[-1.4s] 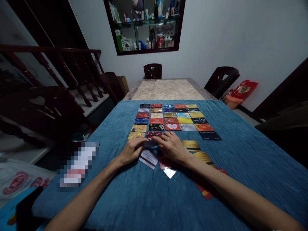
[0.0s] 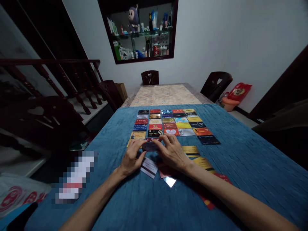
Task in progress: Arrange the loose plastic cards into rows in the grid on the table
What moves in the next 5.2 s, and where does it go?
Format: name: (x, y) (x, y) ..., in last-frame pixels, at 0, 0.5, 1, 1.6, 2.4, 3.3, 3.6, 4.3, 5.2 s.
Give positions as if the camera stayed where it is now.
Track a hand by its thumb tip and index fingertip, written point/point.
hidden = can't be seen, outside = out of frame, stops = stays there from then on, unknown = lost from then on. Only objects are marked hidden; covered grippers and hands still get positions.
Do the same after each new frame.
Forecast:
pale lavender plastic card: (149, 146) (149, 143) (147, 130) (142, 118) stops
left hand: (144, 151)/(148, 142) (145, 149)/(149, 138) (140, 135)/(144, 126) (137, 122)/(140, 117) (138, 119)/(141, 116) (139, 118)/(142, 117) (139, 118)/(141, 118) (140, 118)/(142, 118) (158, 137)/(159, 138)
right hand: (159, 147)/(152, 140) (156, 147)/(154, 139) (154, 136)/(150, 127) (148, 123)/(146, 116) (146, 118)/(146, 116) (146, 118)/(146, 116) (146, 118)/(145, 117) (151, 120)/(150, 119) (165, 135)/(164, 137)

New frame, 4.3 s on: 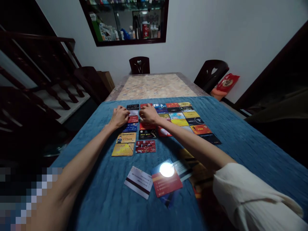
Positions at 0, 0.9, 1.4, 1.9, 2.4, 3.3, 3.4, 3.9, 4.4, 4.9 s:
red plastic card: (167, 181) (167, 181) (167, 181) (167, 181) (167, 180) (167, 178) (167, 175) (165, 165) (165, 163) (166, 161)
left hand: (128, 115)/(130, 116) (150, 141)/(152, 142) (159, 163)/(163, 163) (166, 190)/(169, 182) (166, 197)/(168, 177) (165, 187)/(167, 185) (164, 183)/(167, 182) (156, 171)/(166, 167) (158, 169)/(164, 167) (157, 168)/(162, 167)
right hand: (142, 118)/(140, 116) (159, 139)/(158, 140) (170, 167)/(168, 164) (176, 198)/(173, 177) (178, 192)/(173, 176) (176, 185)/(173, 178) (176, 182)/(172, 176) (174, 167)/(169, 164) (175, 164)/(172, 164) (173, 165)/(169, 162)

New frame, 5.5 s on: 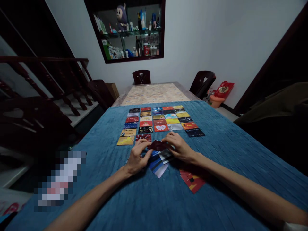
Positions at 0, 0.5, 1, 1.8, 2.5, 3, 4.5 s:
red plastic card: (158, 146) (156, 148) (156, 147) (155, 143) (153, 139) (139, 129) (131, 119)
left hand: (151, 149)/(154, 145) (150, 148)/(153, 141) (148, 146)/(152, 144) (148, 147)/(151, 140) (146, 146)/(150, 133) (133, 135)/(137, 124) (128, 123)/(129, 121)
right hand: (165, 144)/(160, 144) (165, 144)/(159, 144) (161, 150)/(157, 143) (164, 146)/(157, 138) (162, 144)/(155, 134) (148, 133)/(144, 124) (136, 122)/(138, 120)

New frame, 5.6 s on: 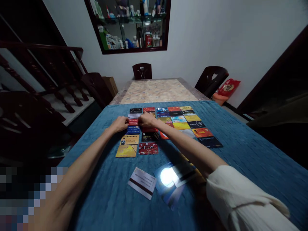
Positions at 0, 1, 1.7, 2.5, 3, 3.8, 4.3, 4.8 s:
silver-blue plastic card: (183, 173) (183, 173) (184, 173) (185, 173) (186, 169) (179, 161) (180, 158) (179, 157)
left hand: (128, 125)/(129, 124) (147, 133)/(148, 137) (181, 175)/(178, 170) (184, 182)/(175, 176) (179, 168)/(176, 173) (168, 160)/(173, 161) (166, 157)/(173, 157) (166, 156)/(173, 154)
right hand: (140, 124)/(140, 123) (166, 133)/(164, 134) (192, 168)/(185, 162) (193, 180)/(186, 169) (193, 164)/(187, 163) (190, 159)/(182, 153) (189, 159)/(181, 150) (190, 157)/(181, 149)

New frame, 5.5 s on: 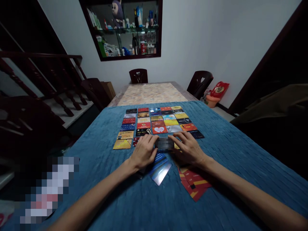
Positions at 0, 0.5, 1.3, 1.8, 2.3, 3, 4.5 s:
silver-blue plastic card: (165, 144) (156, 139) (135, 122) (130, 115) stops
left hand: (155, 148)/(159, 139) (148, 145)/(153, 134) (129, 128)/(132, 121) (125, 119)/(128, 115) (125, 118)/(128, 116) (126, 119)/(129, 117) (145, 126)/(149, 126)
right hand: (173, 145)/(167, 137) (164, 143)/(158, 134) (141, 127)/(140, 120) (137, 118)/(135, 115) (135, 118)/(135, 116) (134, 118)/(134, 116) (156, 126)/(156, 127)

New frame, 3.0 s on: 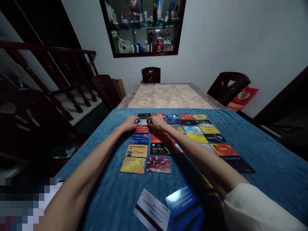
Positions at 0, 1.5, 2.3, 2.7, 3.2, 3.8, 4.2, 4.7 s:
gold plastic card: (206, 183) (206, 183) (212, 182) (208, 179) (211, 178) (208, 171) (206, 171) (205, 169)
left hand: (137, 124)/(140, 122) (166, 142)/(169, 142) (211, 183)/(208, 179) (210, 194)/(204, 185) (211, 189)/(208, 185) (198, 171)/(206, 170) (196, 175)/(207, 167) (195, 175)/(203, 164)
right hand: (147, 125)/(147, 122) (179, 142)/(177, 143) (219, 179)/(214, 175) (221, 189)/(216, 180) (225, 192)/(217, 179) (226, 178)/(216, 164) (225, 179)/(212, 165) (221, 177)/(209, 162)

